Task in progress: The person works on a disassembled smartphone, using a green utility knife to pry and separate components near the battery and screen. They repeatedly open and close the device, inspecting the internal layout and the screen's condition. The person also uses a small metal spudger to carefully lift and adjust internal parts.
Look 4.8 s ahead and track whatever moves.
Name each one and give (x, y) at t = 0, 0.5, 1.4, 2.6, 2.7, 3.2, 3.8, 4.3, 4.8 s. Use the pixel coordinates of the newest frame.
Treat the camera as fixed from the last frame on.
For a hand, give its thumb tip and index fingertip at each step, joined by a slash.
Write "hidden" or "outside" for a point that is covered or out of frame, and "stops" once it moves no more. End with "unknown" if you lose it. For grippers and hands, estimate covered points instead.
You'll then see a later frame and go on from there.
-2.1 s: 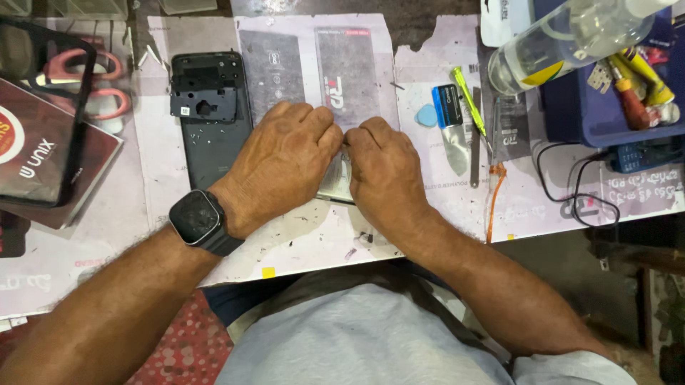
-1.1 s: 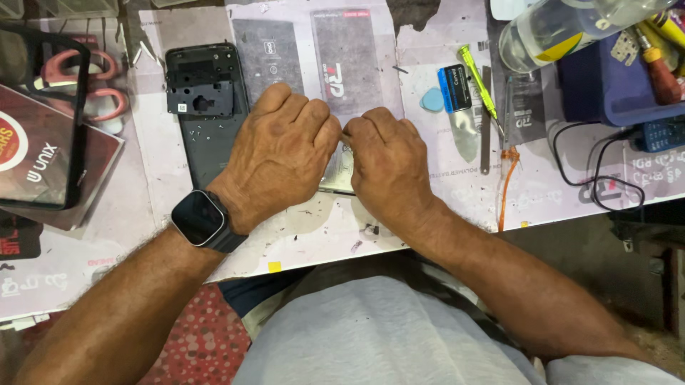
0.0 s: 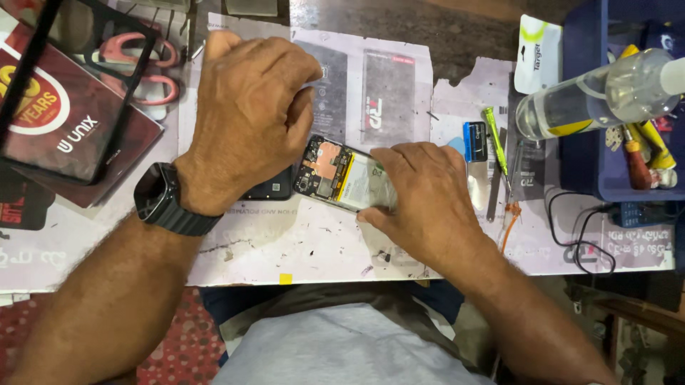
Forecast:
opened black smartphone: (359, 182) (373, 162) (378, 157) (378, 162) (377, 162) (352, 160) (348, 164) (336, 153) (356, 143)
green utility knife: hidden hidden hidden hidden hidden outside (596, 128) (637, 108) outside
left hand: (300, 92)/(308, 86) (332, 99)/(290, 40) (377, 164)/(372, 135) (377, 165)/(357, 79) (376, 164)/(358, 81) (349, 155)/(330, 84) (350, 157)/(334, 91) (334, 147)/(316, 87) (358, 132)/(339, 74)
right hand: (362, 218)/(373, 151) (396, 170)/(390, 150) (548, 196)/(561, 177) (446, 208)/(457, 203) (444, 209)/(456, 205) (651, 198)/(674, 196) (582, 143)/(593, 129) (607, 131)/(616, 130) outside

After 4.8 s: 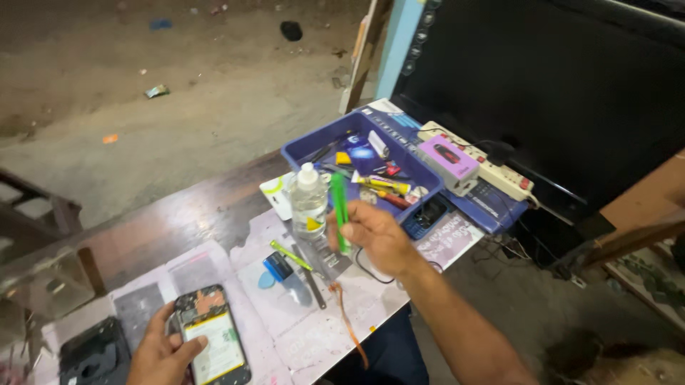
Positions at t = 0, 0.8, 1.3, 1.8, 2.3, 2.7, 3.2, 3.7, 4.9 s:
opened black smartphone: (213, 340) (219, 338) (209, 355) (214, 356) (211, 359) (212, 361) (214, 359) (216, 360) (171, 354)
green utility knife: (340, 212) (252, 284) (220, 290) (237, 312) (236, 313) (238, 314) (233, 308) (233, 308) (196, 358)
left hand: (203, 334)/(174, 304) (208, 342)/(208, 317) (205, 351)/(200, 337) (205, 351)/(201, 340) (203, 353)/(202, 339) (204, 354)/(204, 340) (207, 353)/(206, 344) (207, 355)/(206, 344) (161, 372)/(170, 337)
right hand: (343, 229)/(331, 223) (270, 288)/(262, 272) (253, 312)/(240, 271) (256, 313)/(246, 302) (255, 321)/(243, 312) (254, 323)/(244, 314) (252, 312)/(243, 306) (250, 313)/(243, 306) outside/(200, 349)

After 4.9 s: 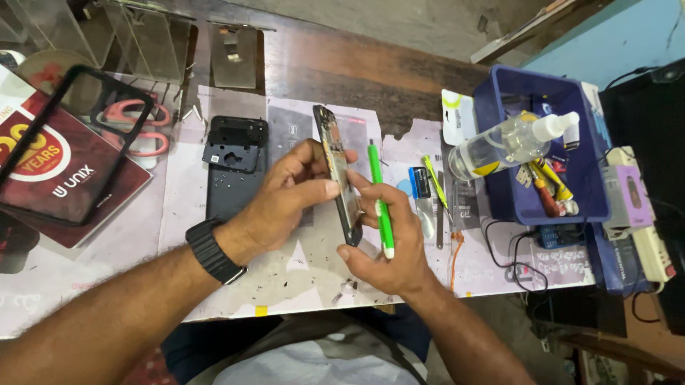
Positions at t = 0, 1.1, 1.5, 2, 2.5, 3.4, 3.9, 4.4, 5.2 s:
opened black smartphone: (338, 175) (348, 187) stops
green utility knife: (380, 198) (410, 168) stops
left hand: (331, 186)/(341, 159) (363, 214)/(334, 171) (366, 218)/(336, 170) (368, 218)/(337, 166) (367, 218)/(336, 162) (367, 220)/(334, 166) stops
right hand: (343, 248)/(366, 189) (377, 187)/(394, 159) (378, 189)/(394, 159) (377, 190)/(392, 159) stops

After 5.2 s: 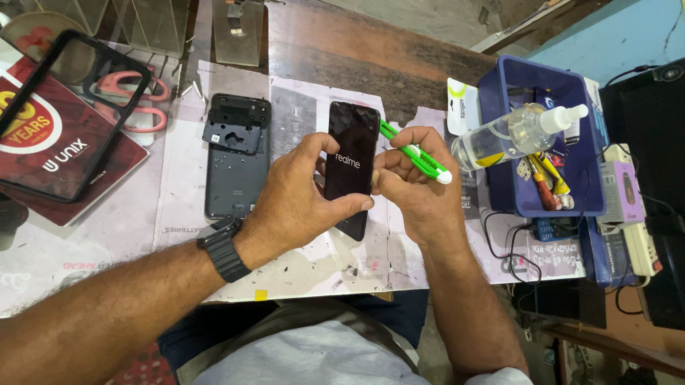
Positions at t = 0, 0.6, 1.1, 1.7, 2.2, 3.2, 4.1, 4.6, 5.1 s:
opened black smartphone: (351, 170) (365, 172) (362, 167) (360, 170) (363, 159) (358, 168) (363, 184) (351, 155) (342, 144)
green utility knife: (414, 151) (425, 155) (421, 152) (419, 154) (428, 154) (419, 161) (421, 161) (401, 157) (392, 162)
left hand: (369, 203)/(335, 151) (340, 171)/(338, 145) (337, 165)/(334, 139) (335, 163)/(329, 132) (346, 170)/(351, 153) (344, 177)/(351, 160) (348, 188)/(355, 177) (334, 162)/(341, 154) (324, 145)/(335, 132)
right hand: (378, 174)/(394, 142) (394, 167)/(410, 145) (393, 164)/(406, 142) (393, 166)/(406, 144) (395, 166)/(415, 145) (376, 176)/(400, 152) (396, 157)/(402, 153) (369, 184)/(382, 146) (366, 184)/(371, 152)

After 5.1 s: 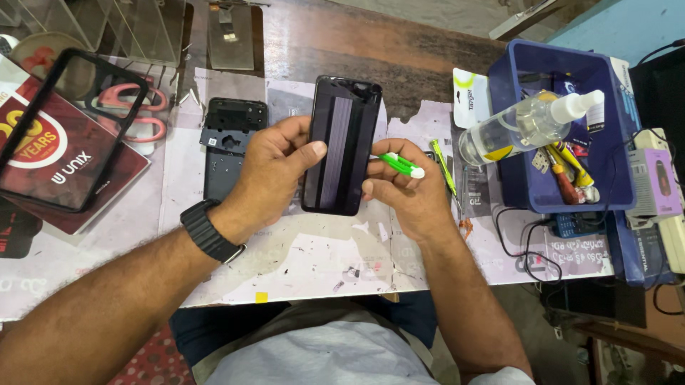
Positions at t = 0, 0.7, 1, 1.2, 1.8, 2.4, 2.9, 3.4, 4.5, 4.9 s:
opened black smartphone: (340, 145) (347, 150) (347, 150) (348, 151) (351, 152) (351, 152) (351, 152) (353, 170) (356, 178) (352, 201)
green utility knife: (393, 161) (399, 161) (399, 161) (400, 161) (407, 159) (408, 158) (408, 159) (460, 156) (422, 145) (408, 159)
left hand: (321, 147)/(332, 134) (315, 145)/(339, 136) (314, 145)/(339, 134) (314, 146)/(339, 135) (327, 151)/(338, 138) (329, 152)/(336, 139) (330, 154)/(336, 141) (336, 169)/(343, 154) (342, 176)/(347, 163) (345, 176)/(342, 180)
right hand: (367, 185)/(371, 152) (373, 179)/(377, 152) (374, 179)/(377, 153) (374, 178)/(379, 153) (382, 174)/(387, 152) (386, 169)/(389, 150) (388, 172)/(389, 152) (470, 173)/(460, 140) (386, 161)/(403, 131) (377, 167)/(386, 155)

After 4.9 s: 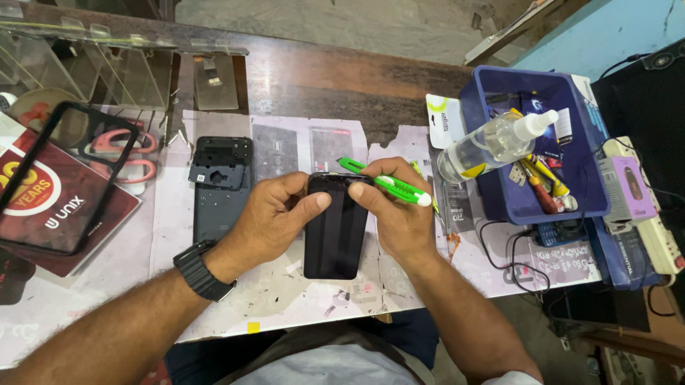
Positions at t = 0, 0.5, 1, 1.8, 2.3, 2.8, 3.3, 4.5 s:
opened black smartphone: (336, 225) (331, 226) (321, 196) (331, 177) (330, 175) (319, 198) (308, 191) (338, 183)
green utility knife: (385, 182) (381, 183) (374, 184) (383, 170) (383, 174) (363, 186) (403, 157) (398, 165)
left hand: (327, 201)/(326, 205) (324, 201)/(307, 216) (302, 170)/(309, 171) (311, 185)/(312, 148) (311, 184)/(306, 143) (330, 213)/(326, 165) (331, 208)/(306, 155) (311, 196)/(324, 167)
right hand: (356, 191)/(365, 179) (353, 190)/(361, 179) (336, 210)/(348, 176) (361, 181)/(363, 157) (350, 193)/(360, 160) (357, 209)/(348, 172) (393, 166)/(394, 146) (371, 169)/(380, 153)

